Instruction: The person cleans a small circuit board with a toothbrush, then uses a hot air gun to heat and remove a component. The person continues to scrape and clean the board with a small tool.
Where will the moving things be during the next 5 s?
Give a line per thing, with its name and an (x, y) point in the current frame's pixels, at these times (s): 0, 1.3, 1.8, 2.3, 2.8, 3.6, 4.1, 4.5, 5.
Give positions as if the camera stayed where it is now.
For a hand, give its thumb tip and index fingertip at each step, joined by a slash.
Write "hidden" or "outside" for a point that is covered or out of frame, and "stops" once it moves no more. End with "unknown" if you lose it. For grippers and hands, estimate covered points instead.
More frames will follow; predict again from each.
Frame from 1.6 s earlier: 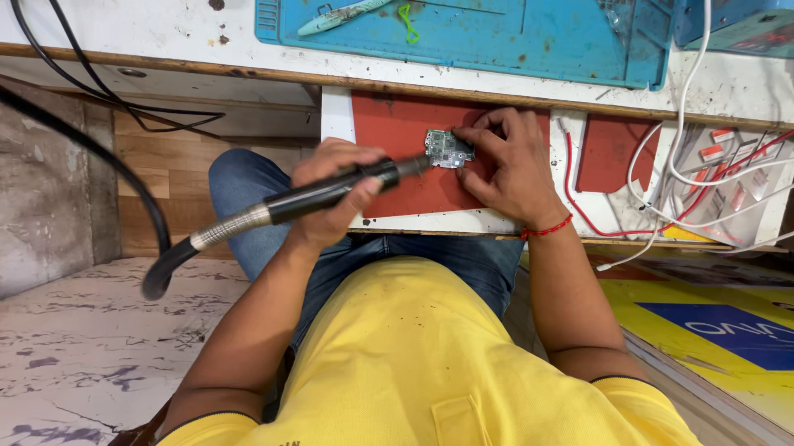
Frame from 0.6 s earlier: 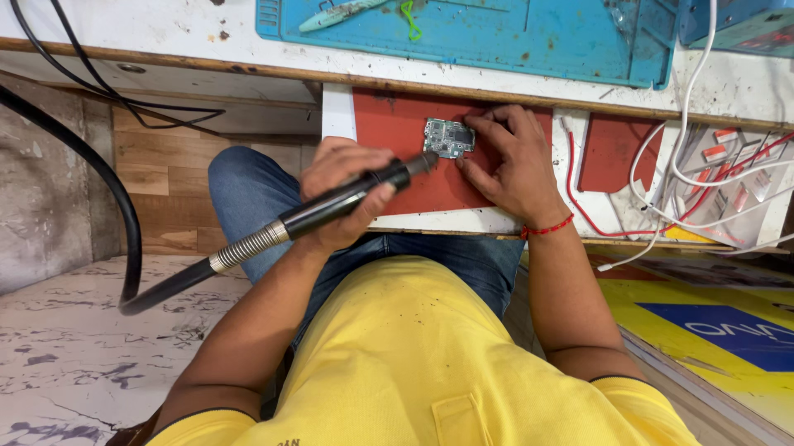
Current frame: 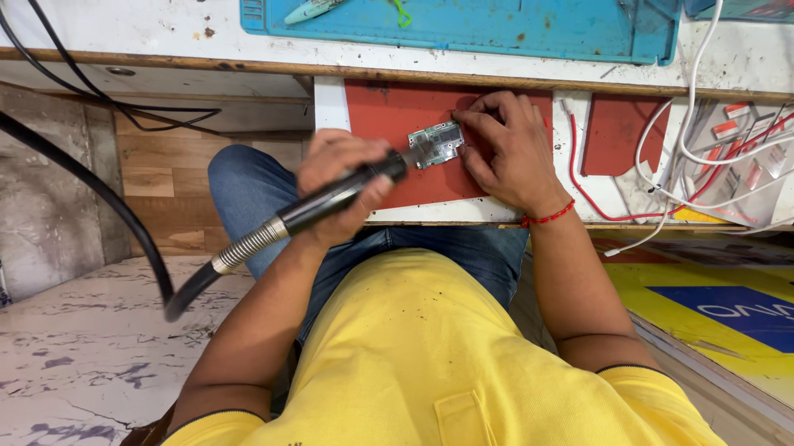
black hot air gun: (335, 197) (324, 179) (329, 183) (332, 190) (337, 197) (321, 193) (322, 194) (335, 202) (333, 198)
left hand: (392, 185)/(383, 159) (378, 163)/(366, 138) (378, 170)/(368, 144) (384, 178)/(379, 154) (394, 189)/(385, 161) (364, 169)/(356, 146) (369, 172)/(361, 151) (384, 188)/(378, 162) (385, 180)/(374, 157)

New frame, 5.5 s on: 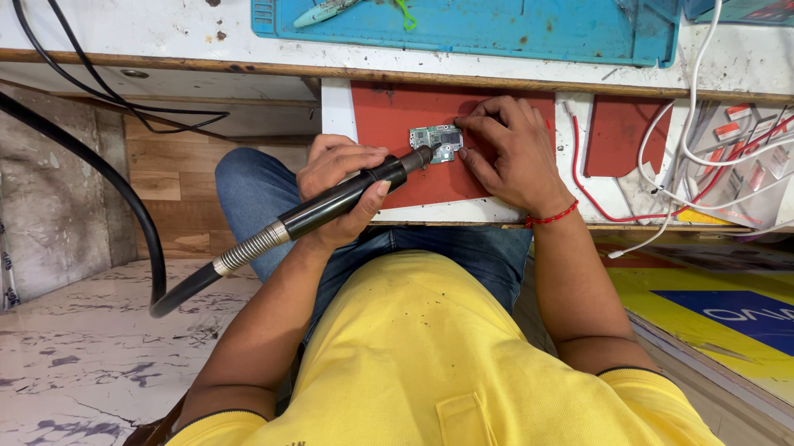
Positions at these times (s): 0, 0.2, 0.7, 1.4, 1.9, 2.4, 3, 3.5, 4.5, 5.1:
black hot air gun: (337, 198) (338, 196) (349, 200) (369, 225) (273, 137) (88, 5) (109, 15) stops
small green circuit board: (437, 142) (437, 145) (433, 145) (410, 151) (433, 158) (433, 158) (433, 158) (433, 158) (426, 148) (437, 143)
teal and purple toothbrush: (333, 7) (333, 7) (333, 7) (333, 7) (333, 7) (333, 7) (361, 15) (464, 155) (438, 175) (447, 172)
left hand: (389, 185)/(380, 162) (389, 179)/(378, 156) (404, 196)/(397, 168) (421, 216)/(404, 182) (233, 159)/(251, 141) outside (352, 27)/(336, 8) (426, 219)/(430, 219) (424, 176)/(403, 142) (427, 175)/(407, 143)
right hand: (464, 153)/(460, 122) (463, 151)/(460, 122) (462, 155)/(459, 126) (411, 213)/(414, 158) (474, 182)/(517, 140) (482, 203)/(504, 178) (476, 203)/(485, 194) (430, 175)/(416, 166) (477, 195)/(453, 147) (474, 198)/(446, 154)

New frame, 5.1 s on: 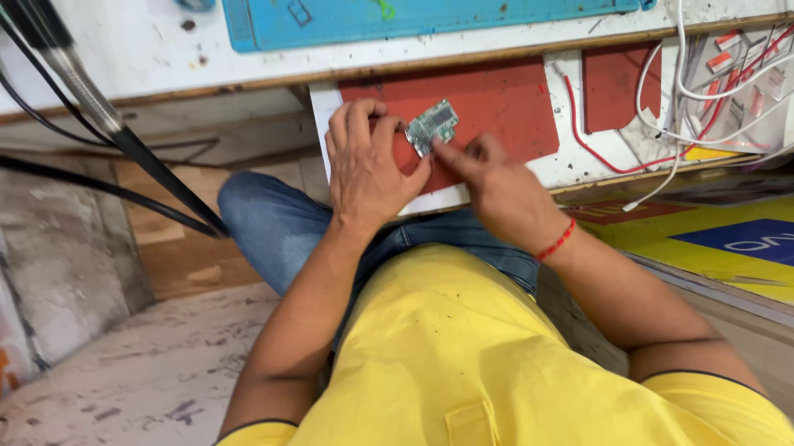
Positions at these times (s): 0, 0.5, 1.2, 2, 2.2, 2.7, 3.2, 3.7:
small green circuit board: (431, 126) (438, 131) (436, 128) (423, 154) (426, 156) (432, 151) (431, 143) (428, 144)
teal and purple toothbrush: (449, 147) (457, 135) (453, 119) (442, 136) (454, 156) (447, 133) (447, 124) (443, 123)
left hand: (427, 160)/(402, 132) (432, 159)/(403, 133) (428, 155)/(403, 131) (419, 179)/(392, 145) (418, 183)/(392, 156) (425, 177)/(400, 150) (423, 171)/(399, 147) (424, 170)/(400, 147)
right hand: (478, 173)/(441, 135) (491, 157)/(456, 115) (488, 155)/(452, 118) (484, 174)/(456, 136) (484, 182)/(449, 143) (487, 171)/(453, 135) (487, 168)/(456, 124) (483, 165)/(453, 124)

